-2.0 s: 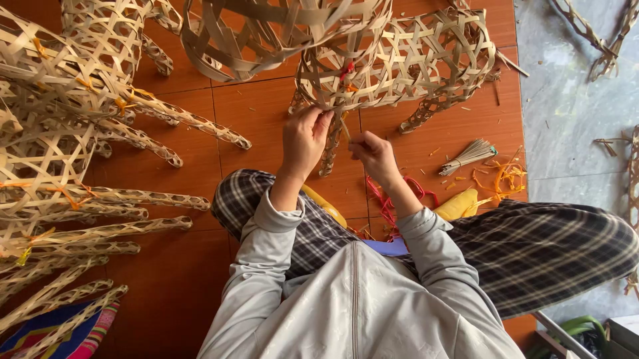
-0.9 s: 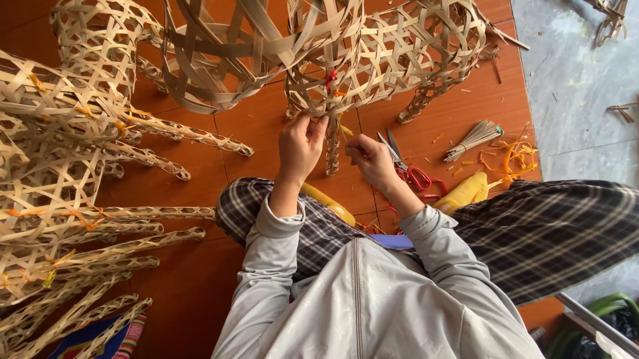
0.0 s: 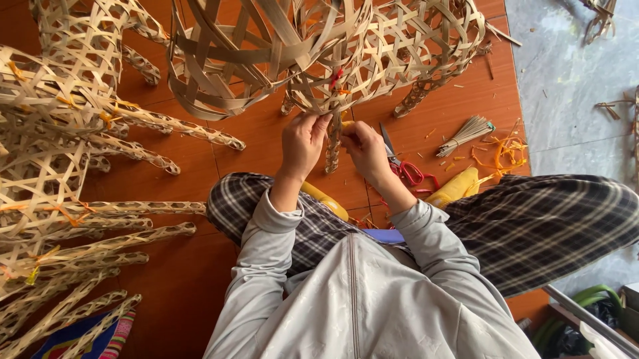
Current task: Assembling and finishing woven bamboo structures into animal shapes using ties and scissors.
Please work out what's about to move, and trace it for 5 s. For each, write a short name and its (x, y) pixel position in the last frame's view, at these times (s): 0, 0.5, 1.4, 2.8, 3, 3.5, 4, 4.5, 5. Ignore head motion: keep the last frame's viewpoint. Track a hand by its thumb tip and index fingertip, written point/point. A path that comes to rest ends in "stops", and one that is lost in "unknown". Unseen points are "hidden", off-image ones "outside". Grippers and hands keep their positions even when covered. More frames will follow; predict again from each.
woven bamboo animal frame with red tie: (354, 55) (356, 52) (343, 68) (357, 58) (357, 59) (360, 53) stops
bundle of thin bamboo ties: (464, 136) (464, 136) (468, 127) (438, 125) (439, 138) (460, 118) (442, 149) stops
thin bamboo tie strip: hidden hidden hidden hidden hidden hidden (394, 160) (348, 155) (361, 128)
left hand: (329, 113)/(328, 114) (333, 113)/(330, 111) (340, 117)/(327, 108) (340, 117)/(332, 109) (339, 121)/(332, 114) (335, 132)/(325, 146) (366, 174)/(374, 161) (343, 148)/(346, 152) (313, 122)/(314, 118)
right hand: (341, 138)/(345, 132) (343, 134)/(349, 132) (430, 139)/(432, 140) (449, 130)/(447, 137) (458, 128)/(461, 138) (483, 118)/(488, 119) (423, 174)/(427, 170) (369, 166)/(370, 149) (375, 148)/(374, 145)

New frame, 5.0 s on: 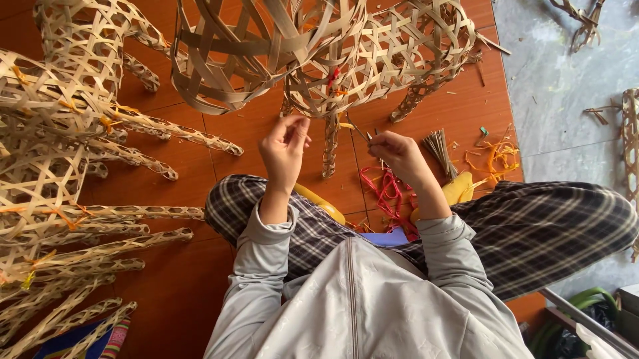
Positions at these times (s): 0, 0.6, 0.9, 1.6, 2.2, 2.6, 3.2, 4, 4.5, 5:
woven bamboo animal frame with red tie: (354, 55) (356, 63) (352, 59) (340, 54) (343, 55) (342, 55) (338, 52) (331, 33) (334, 30) (335, 29)
thin bamboo tie strip: (357, 130) (350, 148) (352, 139) (353, 138) (356, 130) (356, 126) (355, 129) (342, 117) (342, 123) (342, 124)
left hand: (311, 123)/(311, 120) (327, 122)/(322, 121) (330, 119)/(327, 119) (341, 125)/(320, 107) (333, 121)/(323, 108) (334, 116)/(323, 104) (329, 119)/(317, 108) (320, 109)/(318, 106) stops
right hand: (372, 149)/(371, 147) (364, 165)/(364, 164) (366, 165)/(364, 164) (369, 163)/(369, 157) (373, 153)/(372, 143) (375, 149)/(371, 140) (373, 141)/(370, 139) (355, 134)/(352, 128) (352, 144)/(348, 139) (350, 146)/(348, 143)

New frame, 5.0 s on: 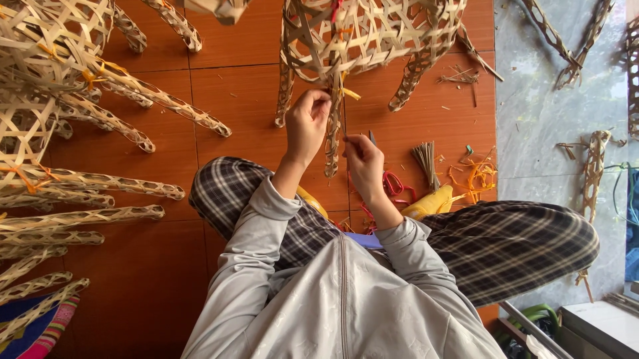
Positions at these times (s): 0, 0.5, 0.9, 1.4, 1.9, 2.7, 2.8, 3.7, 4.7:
woven bamboo animal frame with red tie: (351, 24) (350, 21) (349, 22) (352, 16) (350, 14) (347, 21) (350, 22) (359, 27) (353, 45)
left hand: (330, 102)/(326, 99) (336, 110)/(329, 104) (338, 109)/(330, 103) (343, 113)/(335, 108) (341, 116)/(334, 111) (323, 85)/(321, 87) (324, 86)/(322, 88) (338, 93)/(317, 82) (337, 102)/(322, 90)
right hand: (347, 143)/(345, 140) (349, 140)/(346, 135) (352, 138)/(351, 132) (348, 124)/(351, 120) (349, 131)/(351, 128) (347, 127)/(349, 124) (347, 126)/(351, 123) (348, 131)/(351, 126) (341, 127)/(347, 119)

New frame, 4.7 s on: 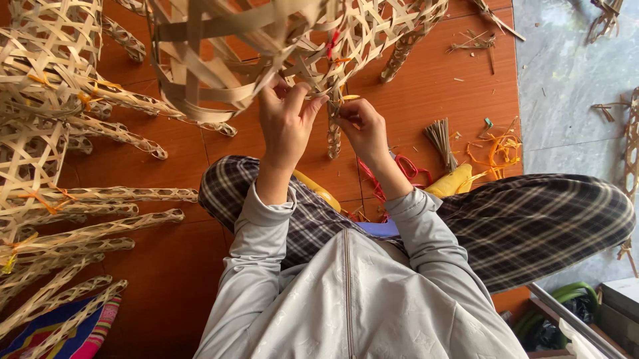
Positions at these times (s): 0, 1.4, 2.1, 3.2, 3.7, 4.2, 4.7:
woven bamboo animal frame with red tie: (337, 32) (339, 25) (335, 33) (343, 36) (344, 23) (348, 21) (357, 21)
bundle of thin bamboo ties: (441, 144) (441, 144) (441, 144) (432, 138) (434, 143) (452, 114) (466, 106)
left hand: (327, 97)/(309, 87) (330, 89)/(310, 82) (320, 87)/(307, 89) (299, 109)/(297, 107) (297, 104)/(292, 100) (300, 97)/(296, 92) (310, 88)/(312, 85)
right hand: (337, 120)/(343, 111) (337, 118)/(342, 108) (337, 121)/(340, 107) (435, 132)/(432, 132) (433, 126)/(431, 125) (447, 112)/(450, 112) (471, 110)/(475, 108)

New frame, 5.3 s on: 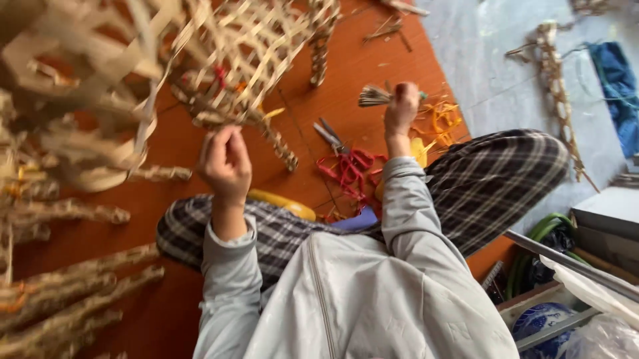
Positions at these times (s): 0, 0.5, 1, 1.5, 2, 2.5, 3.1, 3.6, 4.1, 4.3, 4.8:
woven bamboo animal frame with red tie: (235, 55) (210, 54) stops
bundle of thin bamboo ties: (384, 97) (377, 102) (373, 103) (368, 99) (346, 108) (366, 74) (367, 104) (368, 105) (323, 115) stops
thin bamboo tie strip: hidden hidden hidden hidden hidden hidden hidden hidden (308, 132) (284, 144) (274, 122)
left hand: (233, 130)/(236, 127) (248, 124)/(249, 122) (259, 127)/(260, 123) (282, 139)/(279, 141) (291, 146)/(284, 149) (289, 150)/(281, 153) (289, 153)/(281, 153) (290, 151)/(281, 151) (297, 143)/(295, 127) (279, 139)/(283, 139) (247, 137)/(240, 131)
right hand: (399, 86)/(400, 87) (387, 105)/(388, 105) (357, 107)/(357, 111) (379, 88)/(381, 95) (373, 78)/(376, 91) (373, 84)/(378, 96) (370, 123)/(373, 126) (368, 134)/(375, 134) (325, 133)/(325, 133) (301, 153)/(301, 147) (294, 139)/(292, 136)

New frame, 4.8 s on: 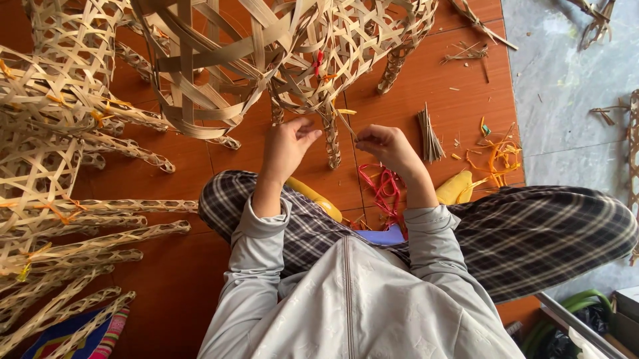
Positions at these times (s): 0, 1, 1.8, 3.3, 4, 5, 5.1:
woven bamboo animal frame with red tie: (329, 48) (321, 49) (320, 55) (317, 57) (327, 54) (333, 44) (331, 45)
thin bamboo tie strip: (345, 124) (339, 120) (339, 124) (330, 135) (332, 121) (327, 119) (326, 119)
left hand: (320, 131)/(314, 124) (327, 125)/(318, 122) (311, 114)/(312, 108) (309, 108)/(312, 118) (319, 110)/(319, 111) (306, 96)/(316, 119) (304, 95)/(316, 119)
right hand: (359, 145)/(358, 142) (354, 138)/(354, 132) (356, 139)/(356, 133) (338, 148)/(340, 143) (340, 125)/(342, 118) (338, 126)/(337, 121) (337, 126)/(337, 121)

